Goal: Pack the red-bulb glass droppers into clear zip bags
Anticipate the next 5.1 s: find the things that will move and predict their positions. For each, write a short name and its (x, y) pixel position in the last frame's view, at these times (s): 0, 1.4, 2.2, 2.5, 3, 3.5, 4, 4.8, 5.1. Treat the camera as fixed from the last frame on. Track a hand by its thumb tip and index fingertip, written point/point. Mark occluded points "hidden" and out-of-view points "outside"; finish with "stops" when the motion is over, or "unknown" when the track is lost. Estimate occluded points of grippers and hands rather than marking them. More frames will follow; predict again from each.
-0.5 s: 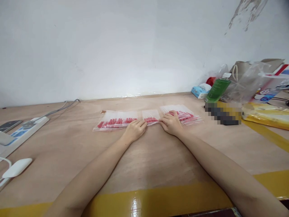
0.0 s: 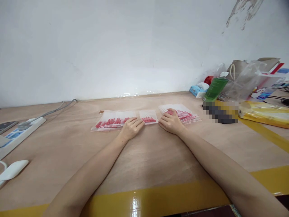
clear zip bag of red-bulb droppers: (128, 118) (123, 118) stops
clear zip bag of red-bulb droppers: (148, 117) (139, 116) (136, 117) (135, 117) stops
clear zip bag of red-bulb droppers: (168, 112) (168, 112) (154, 115) stops
left hand: (143, 124)/(144, 125) (131, 120)/(134, 123) (145, 128)/(145, 121) (144, 127)/(143, 120) (150, 122)/(150, 124) (147, 123)/(147, 124) stops
right hand: (160, 120)/(162, 124) (169, 114)/(169, 116) (153, 124)/(152, 116) (160, 120)/(156, 121) (158, 122)/(156, 121) (163, 120)/(164, 123) (167, 119)/(165, 123) (153, 121)/(153, 125) (161, 120)/(161, 123)

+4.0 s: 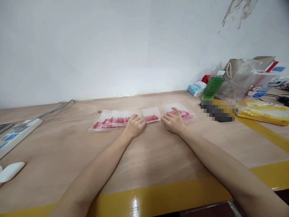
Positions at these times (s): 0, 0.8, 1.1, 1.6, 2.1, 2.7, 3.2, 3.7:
clear zip bag of red-bulb droppers: (152, 115) (152, 115) (151, 115) (151, 116) (152, 113) (143, 116) (138, 116) (137, 116)
clear zip bag of red-bulb droppers: (172, 111) (172, 111) (172, 111) (172, 111) (173, 112) (158, 114) (154, 114) (153, 114)
left hand: (144, 121)/(143, 125) (147, 122)/(145, 125) (145, 121)/(144, 125) (148, 122)/(151, 116) (148, 117)/(153, 114) (146, 126)/(147, 118) (150, 124)/(150, 120) (151, 123)/(153, 122)
right hand: (165, 118)/(163, 122) (151, 121)/(151, 124) (159, 119)/(159, 123) (160, 123)/(161, 123) (171, 118)/(168, 114) (158, 125)/(155, 115) (160, 121)/(154, 118) (160, 122)/(155, 117)

